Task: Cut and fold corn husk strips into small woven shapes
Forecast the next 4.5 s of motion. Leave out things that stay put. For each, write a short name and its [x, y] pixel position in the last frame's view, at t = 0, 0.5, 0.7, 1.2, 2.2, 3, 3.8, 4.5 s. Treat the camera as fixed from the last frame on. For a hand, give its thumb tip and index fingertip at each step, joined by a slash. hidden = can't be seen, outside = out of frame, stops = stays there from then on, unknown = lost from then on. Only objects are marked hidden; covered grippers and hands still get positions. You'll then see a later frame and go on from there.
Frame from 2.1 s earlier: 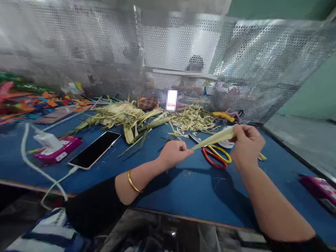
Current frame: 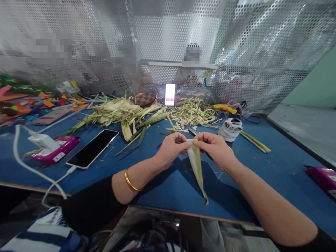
pale corn husk leaf: [196, 164] [193, 163] [196, 164] [195, 166] [195, 166] [193, 164] [190, 162] [189, 157]

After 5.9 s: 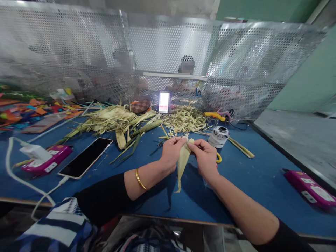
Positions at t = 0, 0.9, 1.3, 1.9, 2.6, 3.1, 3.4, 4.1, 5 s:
pale corn husk leaf: [183, 158] [179, 152] [181, 155] [179, 150] [173, 141] [181, 142] [181, 142] [191, 139] [196, 151]
thin corn husk strip: hidden [188, 139] [188, 138] [186, 137] [244, 155] [245, 167] stops
left hand: [188, 138]/[186, 142] [180, 136]/[179, 141] [186, 138]/[183, 147] [180, 137]/[179, 145] [172, 130]/[171, 138] [180, 138]/[179, 139] [181, 138]/[180, 139] [180, 137]/[182, 138] [197, 153]/[195, 155]
right hand: [188, 144]/[191, 148] [184, 145]/[187, 147] [182, 147]/[186, 148] [180, 149]/[183, 149] [231, 161]/[232, 161] [214, 160]/[211, 154] [186, 152]/[187, 149] [210, 139]/[213, 143] [203, 143]/[207, 151]

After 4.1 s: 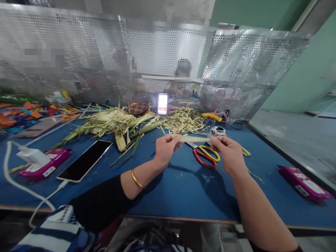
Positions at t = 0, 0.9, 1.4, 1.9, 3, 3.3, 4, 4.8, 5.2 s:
pale corn husk leaf: [191, 139] [196, 150] [179, 147] [172, 142] [175, 145] [177, 146] [171, 150] [183, 152] [184, 152]
red and yellow scissors: [203, 153] [203, 153] [199, 151] [205, 147] [206, 152] [201, 152] [196, 155] stops
left hand: [180, 137]/[181, 138] [197, 152]/[195, 154] [185, 144]/[184, 146] [178, 134]/[179, 138] [182, 138]/[181, 143] [182, 137]/[181, 138] [178, 144]/[176, 148] [185, 154]/[184, 158] [184, 156]/[184, 160]
right hand: [209, 138]/[212, 143] [203, 143]/[207, 150] [206, 157]/[203, 147] [203, 148]/[198, 146] [196, 151]/[197, 148] [202, 153]/[203, 146] [174, 144]/[177, 145] [188, 138]/[190, 140] [187, 139]/[189, 141]

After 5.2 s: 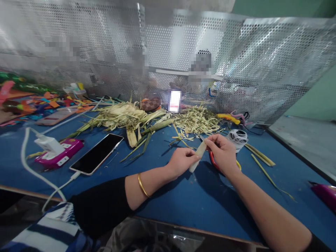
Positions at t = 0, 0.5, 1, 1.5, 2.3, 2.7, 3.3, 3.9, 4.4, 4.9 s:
pale corn husk leaf: [199, 155] [198, 155] [199, 155] [197, 155] [196, 156] [199, 154] [197, 158] [194, 160] [197, 144] [192, 138]
left hand: [200, 158]/[199, 163] [199, 159]/[199, 163] [199, 159]/[199, 163] [198, 159]/[198, 162] [198, 159]/[197, 162] [201, 161]/[197, 166] [203, 152]/[199, 148] [198, 152]/[197, 155] [191, 145]/[189, 144] [199, 147]/[195, 152]
right hand: [204, 140]/[206, 143] [203, 141]/[205, 144] [204, 141]/[206, 144] [203, 141]/[204, 145] [199, 145]/[200, 147] [202, 142]/[204, 146] [200, 146]/[201, 151] [198, 146]/[199, 148] [208, 148]/[200, 145] [195, 154]/[191, 157]

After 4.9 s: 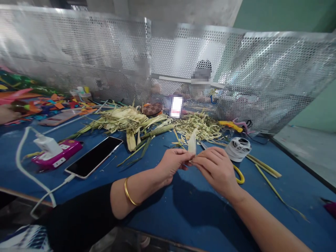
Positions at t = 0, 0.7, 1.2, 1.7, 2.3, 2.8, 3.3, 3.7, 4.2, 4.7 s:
pale corn husk leaf: [192, 143] [198, 145] [194, 146] [191, 142] [194, 142] [196, 142] [192, 141] [196, 142] [199, 142] [201, 143]
right hand: [195, 161]/[191, 164] [195, 158]/[199, 160] [193, 158]/[198, 153] [195, 158]/[192, 159] [196, 156]/[197, 159] [197, 156]/[199, 159] [198, 156]/[194, 156] [198, 155]/[198, 159] [198, 156]/[197, 160] [198, 156]/[200, 158]

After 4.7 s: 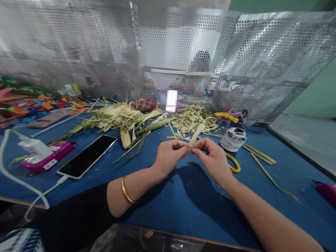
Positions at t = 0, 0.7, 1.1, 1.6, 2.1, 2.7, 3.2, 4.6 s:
pale corn husk leaf: [196, 136] [184, 140] [188, 134] [192, 136] [194, 136] [186, 135] [192, 135] [189, 137]

